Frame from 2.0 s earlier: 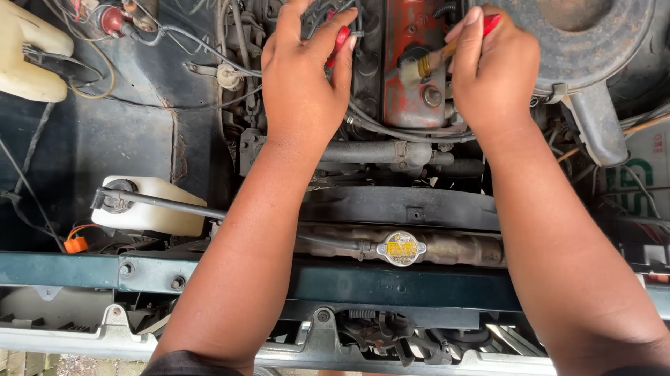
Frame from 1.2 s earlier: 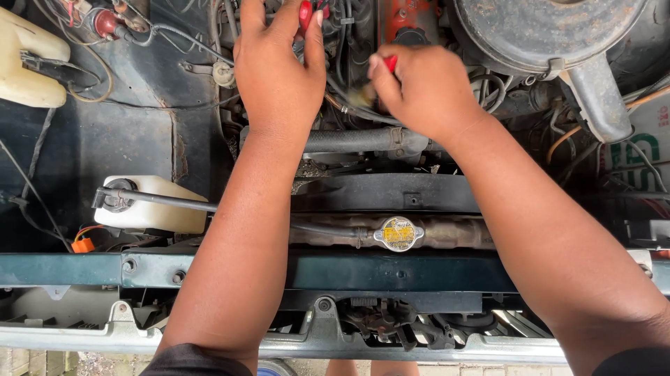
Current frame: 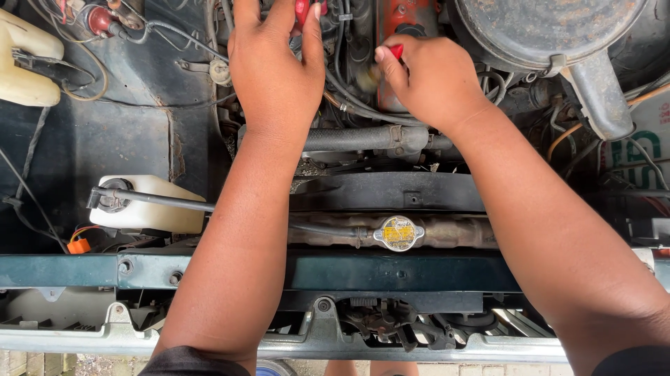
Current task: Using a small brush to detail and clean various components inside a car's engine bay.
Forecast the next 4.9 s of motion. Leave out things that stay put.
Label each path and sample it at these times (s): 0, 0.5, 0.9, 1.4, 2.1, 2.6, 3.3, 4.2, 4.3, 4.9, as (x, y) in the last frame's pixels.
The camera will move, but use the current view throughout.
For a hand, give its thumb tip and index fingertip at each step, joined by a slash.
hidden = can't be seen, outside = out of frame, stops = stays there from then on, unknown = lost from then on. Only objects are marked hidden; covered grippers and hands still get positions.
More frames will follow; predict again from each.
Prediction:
round wooden brush with red tip: (379, 66) (379, 76) (379, 73) (440, 11) (381, 48) (374, 63) (379, 58) (423, 30) (429, 26) (386, 55)
left hand: (311, 7)/(306, 10) (315, 9)/outside (317, 9)/outside (318, 9)/outside (325, 12)/outside (324, 11)/outside (320, 8)/outside (320, 7)/(317, 16) (324, 8)/(318, 19) (322, 17)/(318, 21)
right hand: (381, 54)/(388, 62) (378, 56)/(395, 79) (375, 63)/(381, 72) outside/(442, 5) (384, 42)/(388, 41) (366, 62)/(373, 73) (370, 53)/(379, 67) unknown

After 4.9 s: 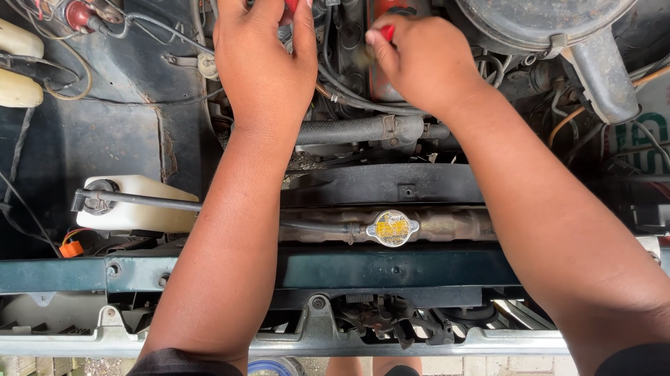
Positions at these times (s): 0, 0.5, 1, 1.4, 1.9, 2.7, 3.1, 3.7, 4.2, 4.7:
round wooden brush with red tip: (375, 44) (363, 49) (373, 45) (373, 68) (370, 84) (435, 133) (428, 133) (439, 119) (454, 115) (456, 114)
small red plastic-handled brush: (291, 6) (295, 2) (291, 0) (285, 3) (284, 8) outside outside (320, 22) (327, 28) (328, 26)
left hand: (301, 4)/(297, 10) outside/(295, 13) outside/(292, 14) (292, 5)/(289, 3) (291, 6)/(290, 10) outside/(298, 3) outside (320, 4)/outside (329, 14)/outside (331, 16)/outside
right hand: (371, 36)/(377, 41) (353, 49)/(368, 61) (376, 14)/(377, 37) (368, 40)/(373, 63) (360, 63)/(388, 88) (449, 119)/(436, 145) (438, 122)/(448, 138) (435, 117)/(435, 120) (445, 112)/(451, 144) (450, 111)/(452, 130)

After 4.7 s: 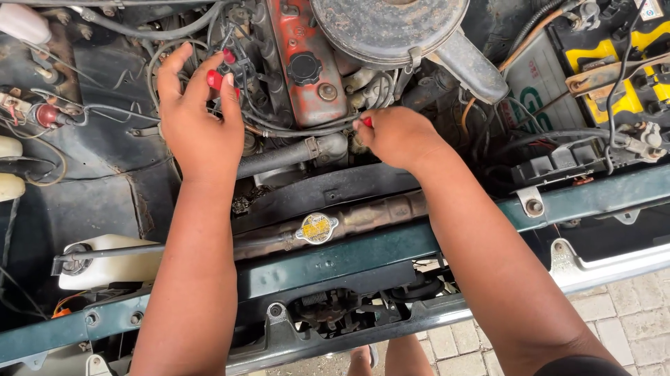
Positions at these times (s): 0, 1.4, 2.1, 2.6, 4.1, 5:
round wooden brush with red tip: (365, 124) (357, 81) (359, 95) (337, 110) (343, 115) (328, 170)
small red plastic-handled brush: (223, 84) (237, 85) (288, 110) (276, 99) (292, 145) (291, 166)
left hand: (223, 76)/(222, 58) (242, 83)/(239, 65) (288, 106)/(297, 90) (265, 92)/(268, 71) (293, 145)/(296, 125) (290, 165)/(296, 147)
right hand: (357, 123)/(369, 138) (362, 84)/(357, 77) (354, 93)/(360, 84) (340, 103)/(342, 107) (339, 110)/(346, 113) (328, 178)/(323, 162)

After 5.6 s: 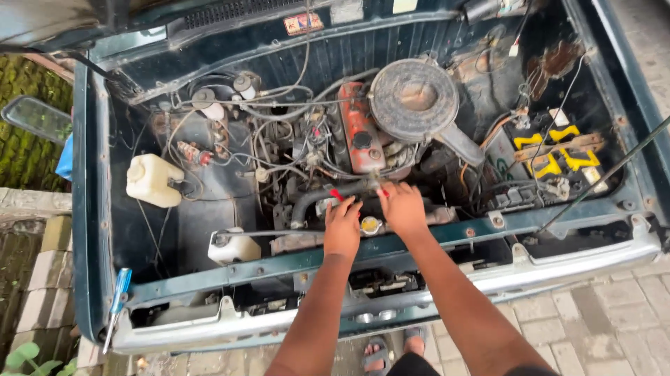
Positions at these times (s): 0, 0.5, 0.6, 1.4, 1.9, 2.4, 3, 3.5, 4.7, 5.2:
round wooden brush with red tip: (378, 189) (391, 195) (397, 198) (413, 214) (412, 212) (410, 207) (420, 211) (435, 175) (473, 140) (462, 150)
small red plastic-handled brush: (338, 196) (333, 192) (331, 191) (320, 198) (322, 198) (327, 191) (393, 207) (391, 217) (397, 221) (398, 221)
left hand: (356, 214)/(360, 202) (352, 211)/(354, 202) (352, 208)/(353, 201) (343, 209)/(343, 203) (343, 213)/(343, 204) (349, 205)/(350, 192) (396, 214)/(397, 201) (397, 208)/(397, 193) (405, 214)/(403, 197) (405, 214)/(403, 198)
right hand: (378, 193)/(385, 187) (392, 205)/(392, 194) (400, 207)/(400, 197) (427, 226)/(409, 209) (423, 225)/(407, 208) (421, 220)/(406, 201) (427, 216)/(413, 199) (434, 175)/(433, 176) (487, 131)/(467, 135) (484, 139)/(463, 146)

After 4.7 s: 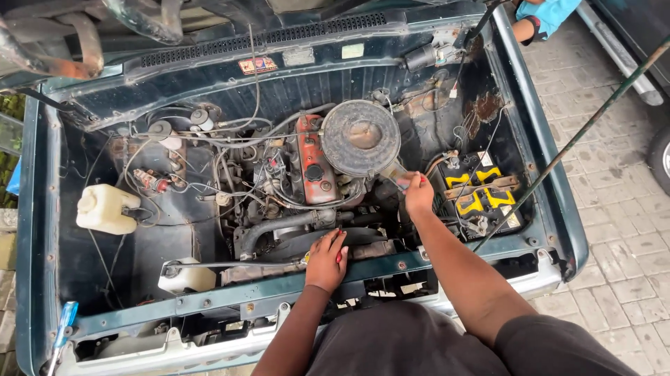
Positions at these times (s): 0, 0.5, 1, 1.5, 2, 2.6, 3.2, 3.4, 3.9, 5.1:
round wooden brush with red tip: (408, 181) (399, 189) (399, 182) (405, 191) (412, 170) (414, 170) (410, 198) (382, 214) (381, 225) (373, 219)
right hand: (419, 174)/(404, 176) (417, 180)/(401, 185) (408, 180)/(400, 183) (405, 190)/(410, 191) (413, 171)/(412, 172) (414, 170)/(414, 172) (410, 200)/(414, 197) (385, 210)/(385, 215) (381, 219)/(389, 225) (377, 216)/(378, 221)

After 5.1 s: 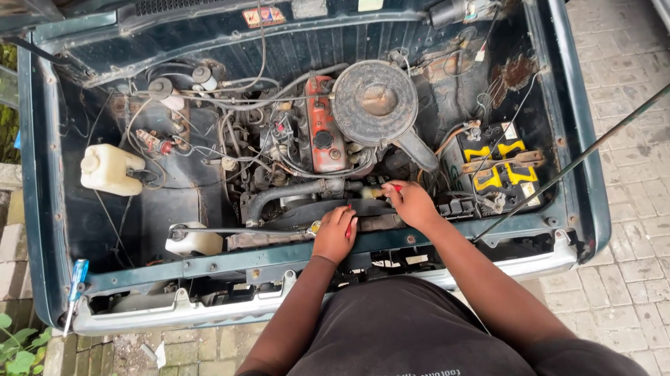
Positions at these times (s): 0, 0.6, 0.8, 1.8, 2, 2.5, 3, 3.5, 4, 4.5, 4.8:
round wooden brush with red tip: (381, 191) (373, 196) (379, 195) (376, 202) (388, 197) (381, 202) (373, 205) (372, 208) (383, 200) (383, 188) (410, 136)
right hand: (385, 189)/(386, 194) (376, 196)/(384, 205) (385, 191)/(382, 200) (380, 199)/(377, 197) (389, 196)/(390, 194) (383, 198)/(384, 196) (375, 198)/(378, 202) (376, 204)/(372, 203) (389, 198)/(385, 200) (390, 181)/(387, 181) (427, 134)/(414, 133)

